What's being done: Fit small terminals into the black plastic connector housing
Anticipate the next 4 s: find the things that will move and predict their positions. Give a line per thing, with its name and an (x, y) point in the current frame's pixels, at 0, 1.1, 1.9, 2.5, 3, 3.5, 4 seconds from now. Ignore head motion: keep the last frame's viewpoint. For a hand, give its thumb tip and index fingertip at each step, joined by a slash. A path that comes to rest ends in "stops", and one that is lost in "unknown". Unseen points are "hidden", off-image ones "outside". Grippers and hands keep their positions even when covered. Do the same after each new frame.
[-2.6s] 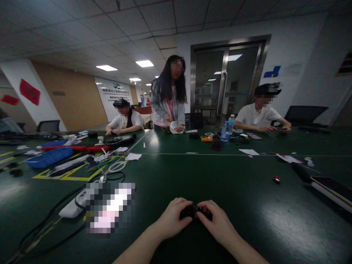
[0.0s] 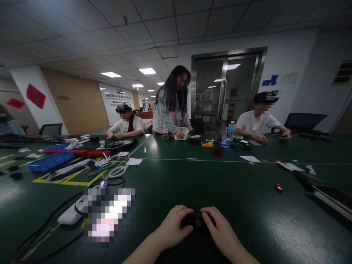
right hand: (204, 214)/(200, 212) (203, 232)/(198, 211) (202, 229)/(198, 212) stops

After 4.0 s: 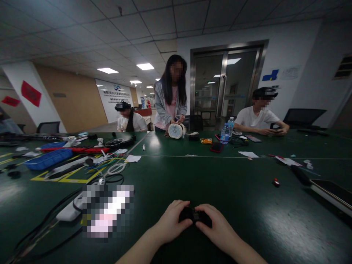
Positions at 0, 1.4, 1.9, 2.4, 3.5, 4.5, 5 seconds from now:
small metal terminal: (196, 216) (195, 216) (196, 216) (196, 216) (196, 216) (199, 210) (207, 197)
right hand: (199, 223)/(194, 211) (198, 223)/(195, 216) (198, 223)/(195, 216) (198, 222)/(194, 215) (198, 223)/(195, 216) (200, 215)/(198, 208) (208, 201)/(206, 193)

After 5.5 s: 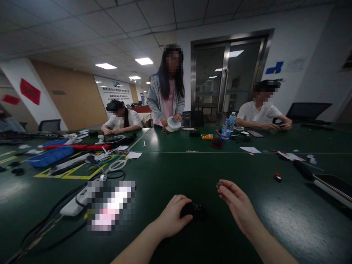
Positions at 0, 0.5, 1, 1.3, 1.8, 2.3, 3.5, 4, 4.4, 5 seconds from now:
small metal terminal: (218, 186) (221, 183) (222, 183) (220, 183) (217, 186) (209, 192) (198, 208) (197, 215) stops
right hand: (221, 186)/(219, 181) (227, 182)/(224, 177) (227, 182)/(224, 179) (225, 184)/(222, 179) (219, 188)/(218, 181) (210, 195)/(209, 187) (200, 213)/(196, 205) (199, 220)/(193, 214) (200, 222)/(194, 208) (200, 219)/(194, 214)

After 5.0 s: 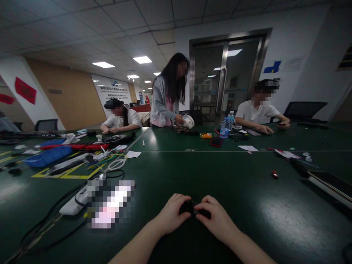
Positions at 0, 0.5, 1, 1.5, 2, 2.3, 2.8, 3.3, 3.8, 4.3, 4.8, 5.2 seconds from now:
right hand: (198, 216)/(193, 211) (199, 218)/(195, 201) (200, 217)/(195, 200) (201, 216)/(195, 200) (201, 216)/(196, 199) (201, 215)/(197, 199) (200, 215)/(196, 200) (201, 214)/(197, 200) (201, 214)/(197, 200) (201, 214)/(196, 200) (199, 214)/(194, 204) (199, 214)/(194, 206)

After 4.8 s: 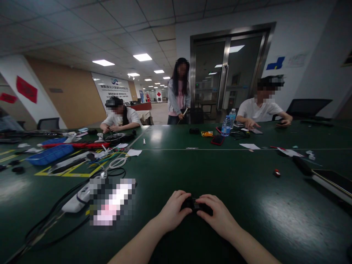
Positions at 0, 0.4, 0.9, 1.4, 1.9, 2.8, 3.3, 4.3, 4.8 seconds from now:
small metal terminal: (196, 205) (197, 206) (197, 206) (197, 205) (202, 197) (219, 183) (222, 182) (220, 180) (211, 186)
right hand: (200, 212)/(195, 202) (200, 212)/(195, 204) (199, 211)/(195, 204) (200, 212)/(195, 205) (205, 200)/(202, 196) (219, 185)/(217, 182) (225, 180)/(222, 178) (222, 182)/(219, 178) (212, 189)/(210, 183)

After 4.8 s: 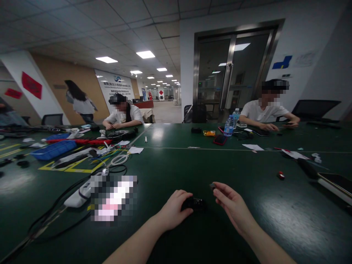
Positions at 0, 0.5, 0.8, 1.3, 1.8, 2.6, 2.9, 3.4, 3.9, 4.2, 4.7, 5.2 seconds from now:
small metal terminal: (213, 186) (201, 198) (198, 207) (198, 207) (197, 208) (197, 205) stops
right hand: (214, 190)/(212, 183) (204, 202)/(201, 195) (201, 212)/(196, 205) (201, 211)/(195, 205) (200, 214)/(194, 207) (203, 214)/(198, 197) (203, 213)/(198, 197) stops

